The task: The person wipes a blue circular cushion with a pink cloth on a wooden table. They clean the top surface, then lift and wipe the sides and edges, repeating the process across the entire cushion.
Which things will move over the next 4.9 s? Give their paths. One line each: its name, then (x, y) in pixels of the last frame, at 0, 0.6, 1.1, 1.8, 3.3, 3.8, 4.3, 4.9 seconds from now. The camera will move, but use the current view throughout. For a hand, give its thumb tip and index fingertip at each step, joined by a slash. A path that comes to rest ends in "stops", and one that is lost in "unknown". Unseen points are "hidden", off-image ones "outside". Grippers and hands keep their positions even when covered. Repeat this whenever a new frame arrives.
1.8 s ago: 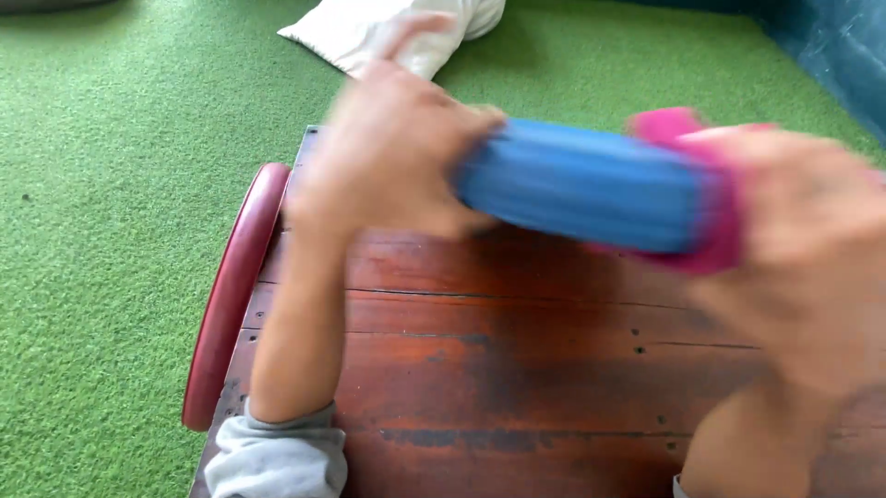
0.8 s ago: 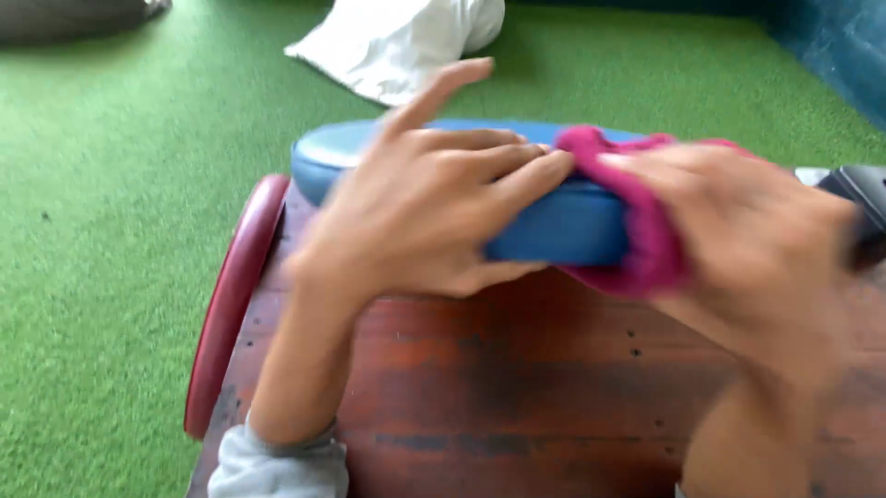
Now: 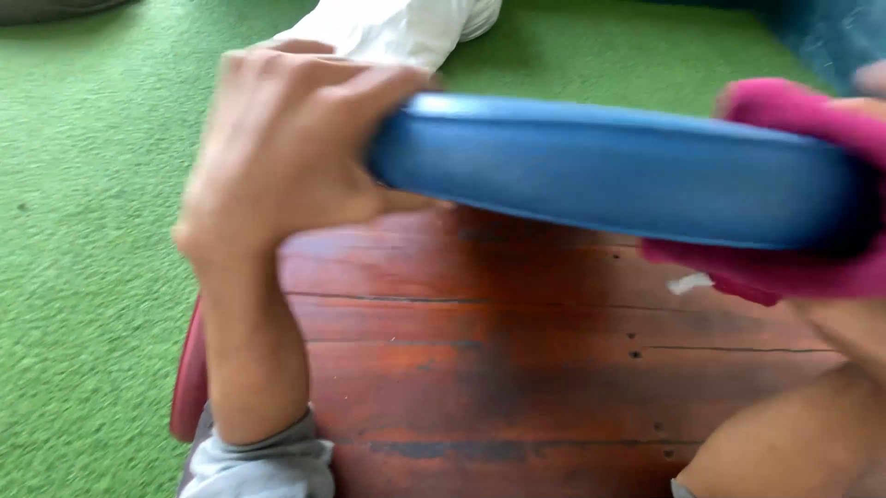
blue round cushion: (595, 173) (552, 166) (537, 172) (500, 157) (470, 167) (539, 153) (535, 179) (504, 167)
pink cloth: (831, 201) (663, 183) (606, 192) (584, 185) (566, 179) (738, 173) (668, 201) (600, 195)
left hand: (440, 190)/(431, 95) (526, 234)/(527, 121) (490, 199)/(483, 215) (482, 192)/(474, 180) (496, 209)/(497, 219) (397, 184)/(412, 118) (460, 231)/(510, 103) (508, 174)/(507, 180)
right hand: (631, 235)/(693, 99) (587, 221)/(611, 124) (588, 235)/(565, 158) (575, 195)/(563, 143) (540, 202)/(523, 151) (601, 216)/(698, 99) (561, 262)/(622, 130) (574, 195)/(573, 134)

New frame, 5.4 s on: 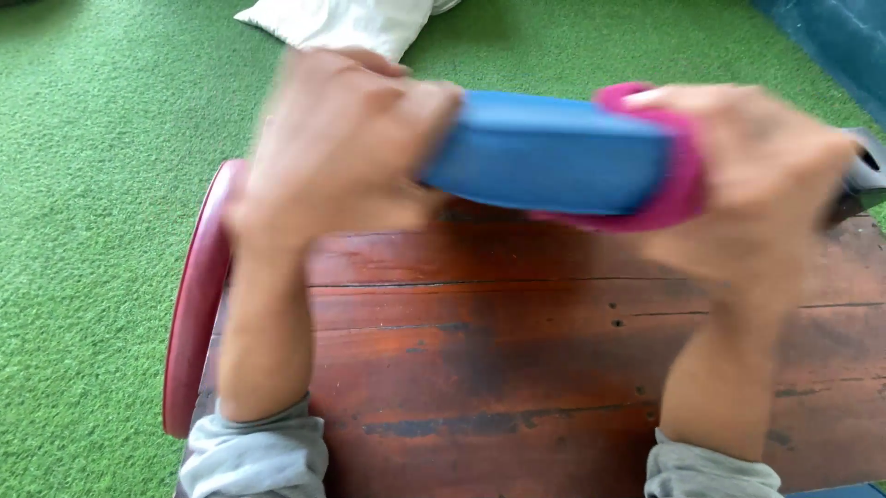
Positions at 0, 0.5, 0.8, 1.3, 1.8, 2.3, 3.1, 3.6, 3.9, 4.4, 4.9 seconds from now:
blue round cushion: (533, 155) (544, 130) (498, 131) (540, 141) (535, 137) (480, 142) (473, 147) (489, 161) (516, 114) (505, 177) (504, 159)
pink cloth: (671, 166) (762, 166) (573, 162) (732, 160) (753, 174) (566, 188) (625, 169) (664, 187) (733, 164) (673, 194) (563, 217)
left hand: (425, 179)/(415, 134) (394, 144)/(415, 52) (484, 186)/(483, 196) (398, 147)/(426, 83) (385, 172)/(396, 74) (506, 219)/(493, 149) (402, 198)/(440, 115) (420, 248)/(439, 110) (352, 128)/(374, 46) (466, 263)/(512, 136) (478, 201)/(471, 211)
right hand: (552, 195)/(626, 94) (614, 216)/(724, 85) (550, 190)/(533, 142) (600, 199)/(677, 83) (622, 219)/(697, 86) (536, 198)/(521, 136) (553, 179)/(614, 78) (596, 211)/(616, 111) (618, 197)/(724, 72) (589, 252)/(610, 114) (543, 196)/(540, 151)

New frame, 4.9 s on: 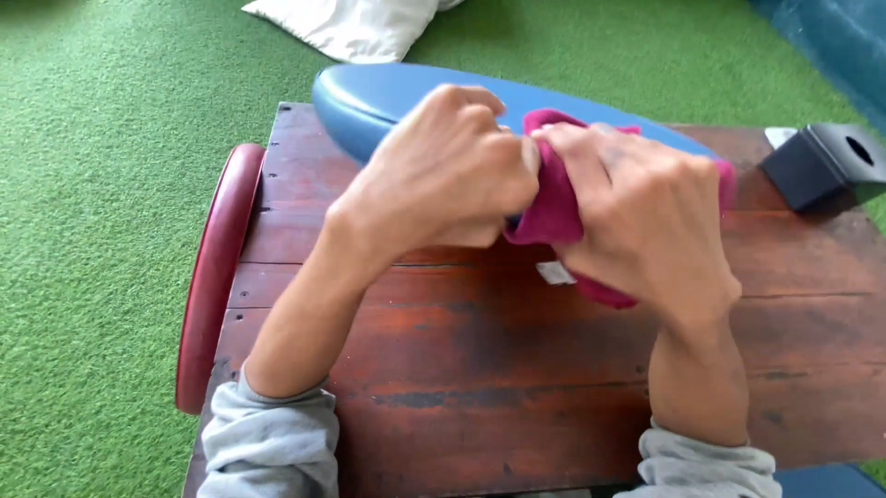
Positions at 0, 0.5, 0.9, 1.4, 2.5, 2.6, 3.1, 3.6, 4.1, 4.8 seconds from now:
blue round cushion: (512, 145) (570, 98) (519, 102) (540, 116) (514, 84) (542, 77) (567, 129) (512, 123) (562, 114) (565, 101)
pink cloth: (568, 201) (788, 152) (608, 145) (696, 141) (727, 148) (770, 146) (713, 142) (597, 156) (802, 132) (787, 126)
left hand: (486, 186)/(479, 195) (382, 98)/(386, 47) (459, 126)/(503, 51) (403, 116)/(387, 79) (435, 120)/(382, 11) (418, 104)/(364, 3) (564, 174)/(579, 68) (494, 140)/(502, 120) (381, 132)/(392, 73) (407, 133)/(411, 56)
right hand: (548, 180)/(547, 138) (648, 178)/(741, 65) (558, 137)/(598, 69) (578, 164)/(658, 75) (608, 167)/(701, 61) (629, 158)/(748, 54) (602, 184)/(674, 83) (584, 171)/(584, 102) (665, 188)/(776, 50) (665, 160)/(767, 43)

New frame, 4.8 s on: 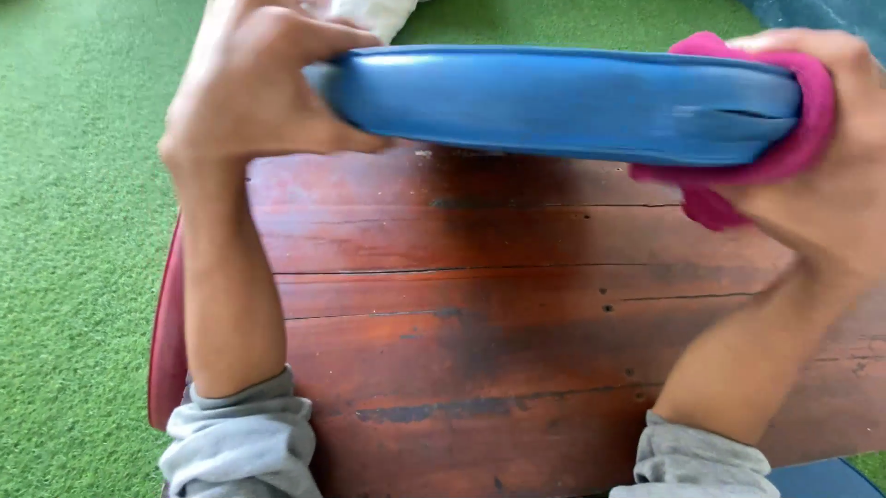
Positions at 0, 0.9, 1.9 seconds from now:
blue round cushion: (554, 105) (561, 142) (398, 96)
pink cloth: (782, 131) (717, 155) (524, 315)
left hand: (388, 139)/(391, 57) (443, 190)/(407, 124) (398, 100)/(381, 73)
right hand: (656, 165)/(762, 45) (613, 186)/(675, 85) (470, 347)/(459, 326)

